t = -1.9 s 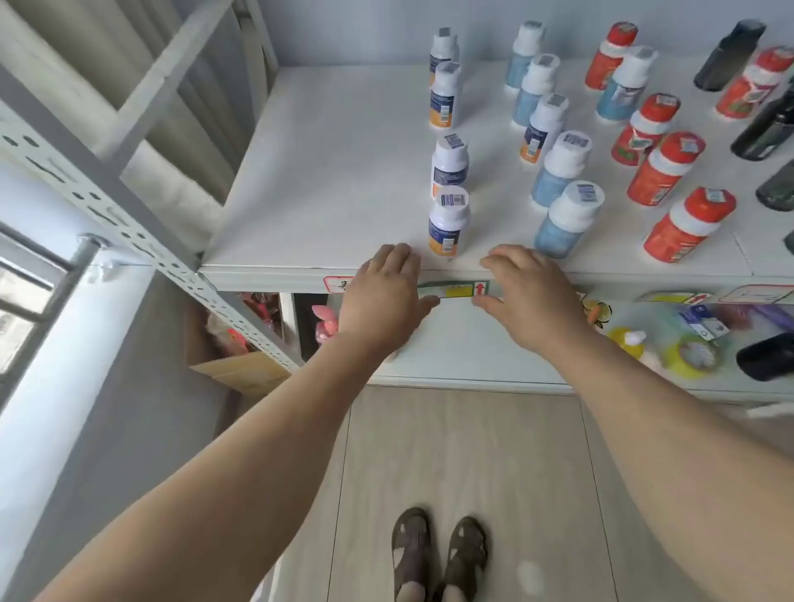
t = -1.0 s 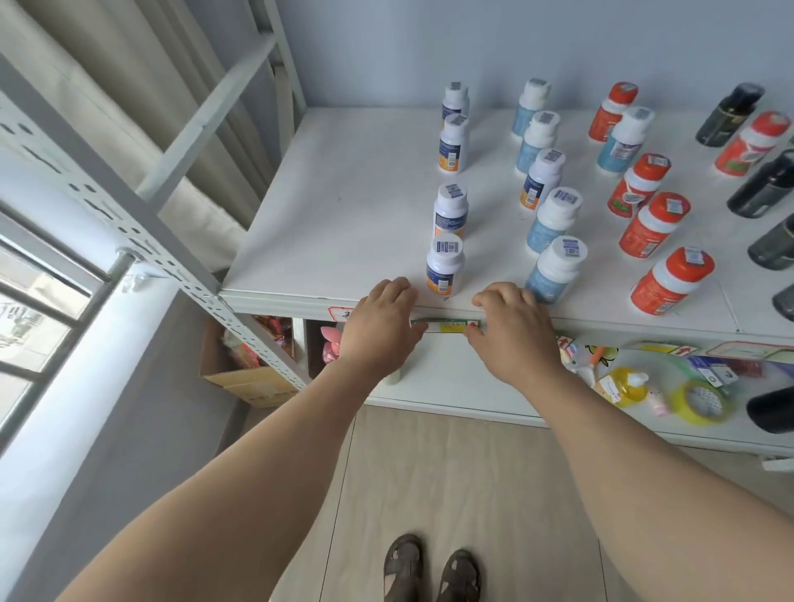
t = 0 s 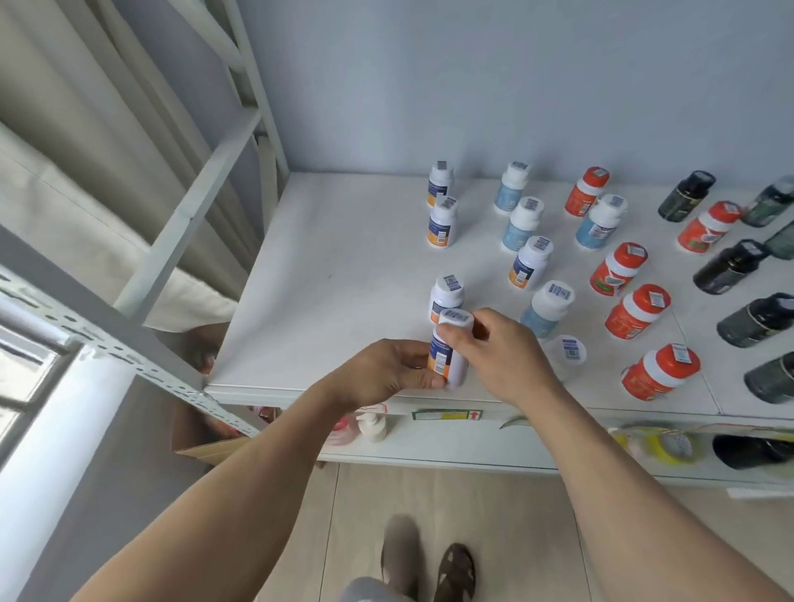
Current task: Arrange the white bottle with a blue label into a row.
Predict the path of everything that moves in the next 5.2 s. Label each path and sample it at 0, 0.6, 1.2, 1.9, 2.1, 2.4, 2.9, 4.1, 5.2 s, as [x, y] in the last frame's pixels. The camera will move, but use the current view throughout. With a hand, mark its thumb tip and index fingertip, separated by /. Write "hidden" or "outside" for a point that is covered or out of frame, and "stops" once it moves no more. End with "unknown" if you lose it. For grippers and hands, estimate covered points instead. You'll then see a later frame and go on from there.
left hand: [446, 383]/[454, 364] [445, 378]/[447, 352] [418, 332]/[411, 304] [447, 304]/[450, 291] [441, 303]/[445, 291] [432, 305]/[440, 294] [418, 300]/[417, 274] [439, 237]/[438, 223] [427, 241]/[422, 215]
right hand: [443, 324]/[459, 338] [445, 334]/[450, 333] [455, 301]/[470, 271] [429, 268]/[448, 259] [425, 262]/[449, 259] [421, 262]/[447, 264] [425, 293]/[455, 284] [439, 202]/[443, 195] [436, 213]/[440, 199]

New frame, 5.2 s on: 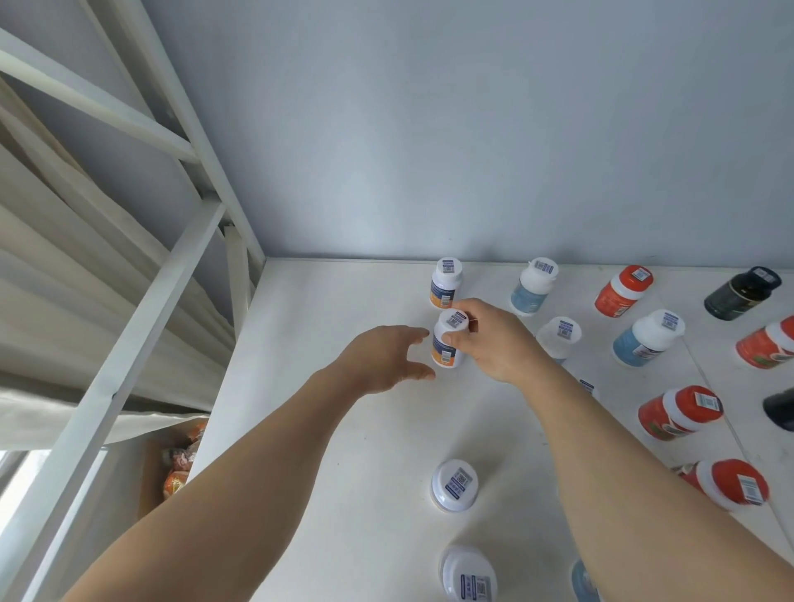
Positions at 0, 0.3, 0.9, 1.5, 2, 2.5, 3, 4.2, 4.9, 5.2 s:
white bottle with navy and orange label: [445, 282] [445, 282] [442, 273] [445, 265] [442, 278] [445, 284] stops
white bottle with light blue label: [583, 582] [583, 582] [583, 582] [583, 582] [583, 582] [583, 582] [583, 582] [583, 582] [583, 582] [609, 575]
left hand: [433, 369]/[424, 326] [430, 354]/[423, 314] [430, 304]/[426, 279] [440, 300]/[448, 285] [427, 299]/[425, 274] [425, 290]/[417, 282] [521, 344]/[501, 330] outside/[526, 600] outside/[559, 577] outside/[597, 590]
right hand: [444, 334]/[448, 310] [438, 335]/[446, 302] [441, 269]/[445, 254] [441, 240]/[449, 246] [440, 275]/[441, 262] [459, 270]/[457, 269] [549, 351]/[552, 347] outside/[637, 600] outside/[670, 575] outside/[620, 553]

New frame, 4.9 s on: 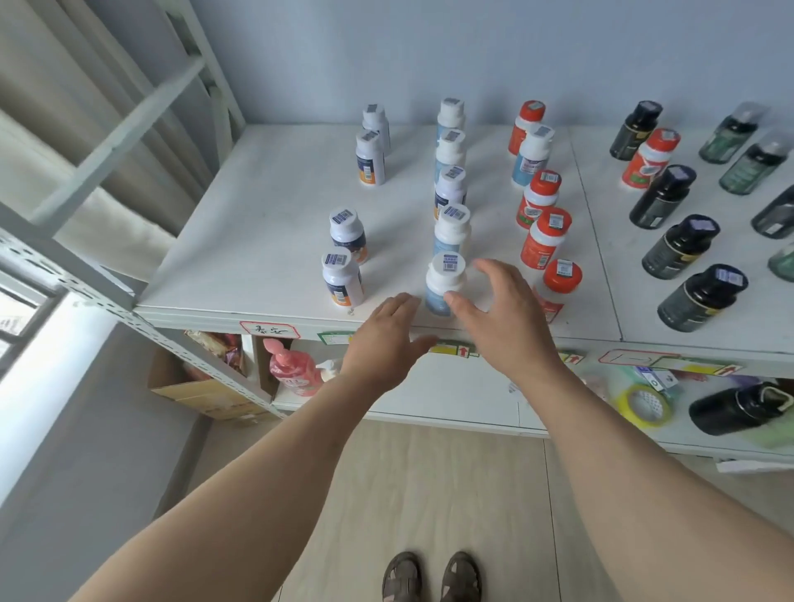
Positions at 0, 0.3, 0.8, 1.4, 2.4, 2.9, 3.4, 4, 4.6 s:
white bottle with light blue label: [452, 231] [452, 231] [452, 231] [452, 231] [447, 227] [452, 210] [458, 223] [452, 253] [452, 253]
left hand: [435, 332]/[416, 293] [445, 309]/[437, 293] [436, 316]/[447, 293] [428, 307]/[426, 270] [436, 243]/[435, 210] [446, 221]/[457, 209] [438, 234]/[450, 211] [420, 211]/[415, 195] [436, 205]/[436, 186]
right hand: [450, 293]/[474, 260] [434, 274]/[443, 249] [426, 238]/[446, 247] [438, 269]/[447, 246] [441, 202]/[447, 184] [444, 156]/[455, 163] [452, 182]/[460, 172] [449, 168]/[460, 148] [443, 170]/[451, 154]

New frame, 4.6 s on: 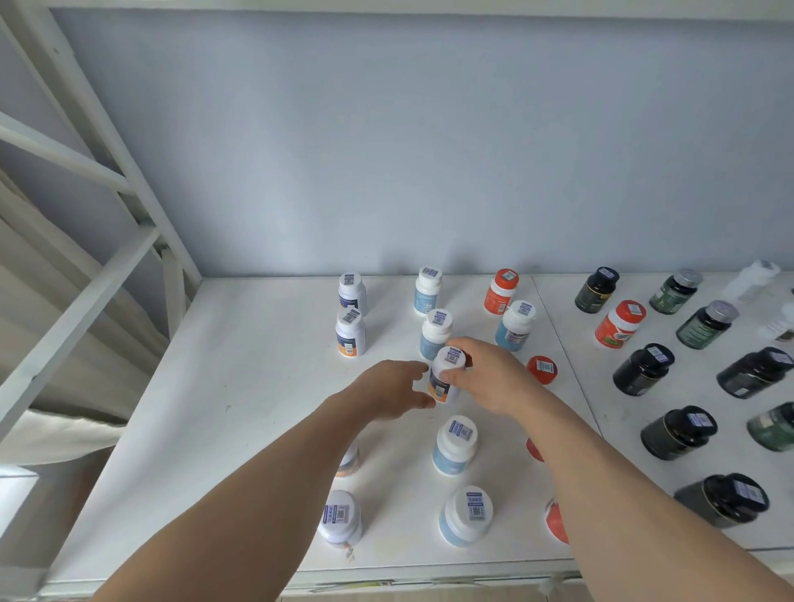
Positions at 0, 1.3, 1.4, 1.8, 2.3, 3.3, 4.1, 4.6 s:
white bottle with navy and orange label: [445, 374] [438, 368] [432, 368] [388, 369] [348, 373] hidden [347, 389] [347, 389]
left hand: [434, 399]/[426, 366] [409, 376]/[399, 364] [401, 375]/[390, 366] [351, 367]/[345, 361] [318, 368]/[316, 364] [420, 347]/[411, 320] [433, 357]/[434, 346] [415, 348]/[418, 323]
right hand: [441, 371]/[445, 346] [433, 354]/[438, 339] [427, 355]/[430, 342] [379, 364]/[385, 347] [332, 372]/[338, 350] [429, 331]/[439, 296] [430, 294]/[437, 291] [430, 317]/[434, 302]

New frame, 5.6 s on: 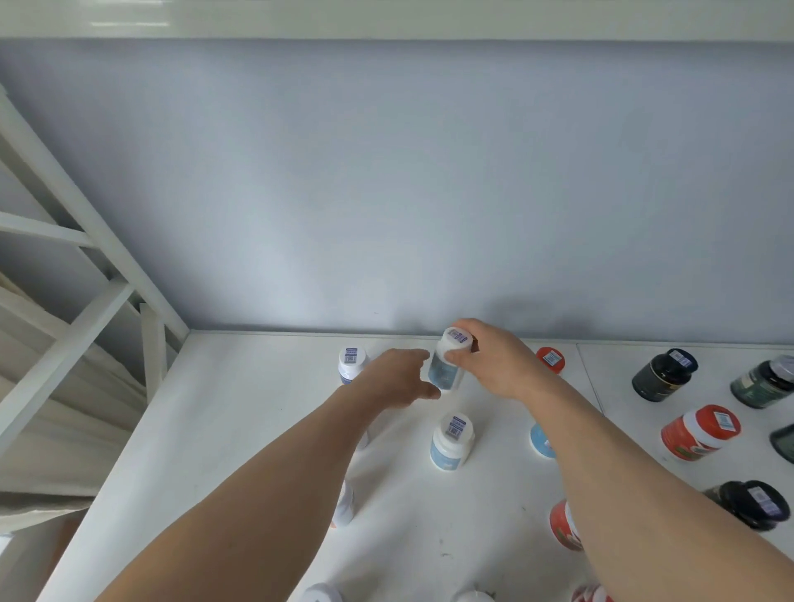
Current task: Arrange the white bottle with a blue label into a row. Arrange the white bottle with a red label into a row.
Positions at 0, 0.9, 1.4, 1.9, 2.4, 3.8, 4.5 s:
white bottle with light blue label: [448, 359] [460, 345] [441, 358] stops
left hand: [439, 389]/[428, 354] [454, 386]/[458, 370] [419, 375]/[414, 359] [438, 370]/[429, 355] [489, 471]/[463, 451] outside outside
right hand: [447, 350]/[450, 331] [455, 321]/[465, 325] [437, 356]/[442, 329] [456, 374]/[456, 352] [521, 464]/[518, 432] outside outside

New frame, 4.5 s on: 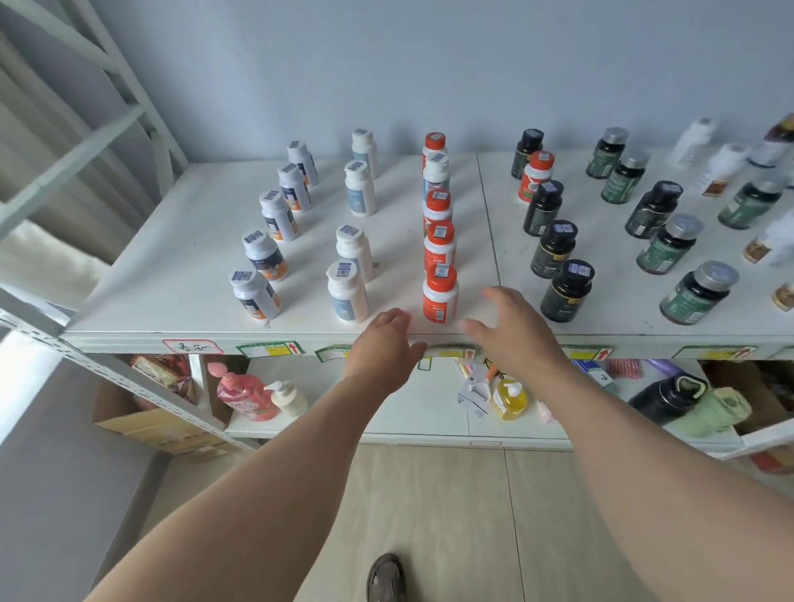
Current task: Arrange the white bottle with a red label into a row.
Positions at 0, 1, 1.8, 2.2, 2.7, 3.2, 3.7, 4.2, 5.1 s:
white bottle with red label and red cap: [439, 243] [439, 243] [439, 243] [439, 243] [440, 241] [443, 224] [445, 229] [446, 244] [447, 247]
left hand: [423, 339]/[407, 308] [442, 317]/[450, 304] [430, 288]/[424, 258] [426, 253]/[419, 244] [441, 265]/[431, 257] [442, 250]/[444, 245] [443, 252]/[439, 244] [435, 248]/[430, 227] [427, 208]/[425, 194]
right hand: [462, 316]/[482, 286] [417, 248]/[431, 249] [436, 284]/[445, 260] [444, 225]/[458, 204] [432, 219]/[439, 208] [431, 185]/[442, 192] [435, 197]/[440, 198] [434, 236]/[440, 216] [425, 184]/[436, 175]

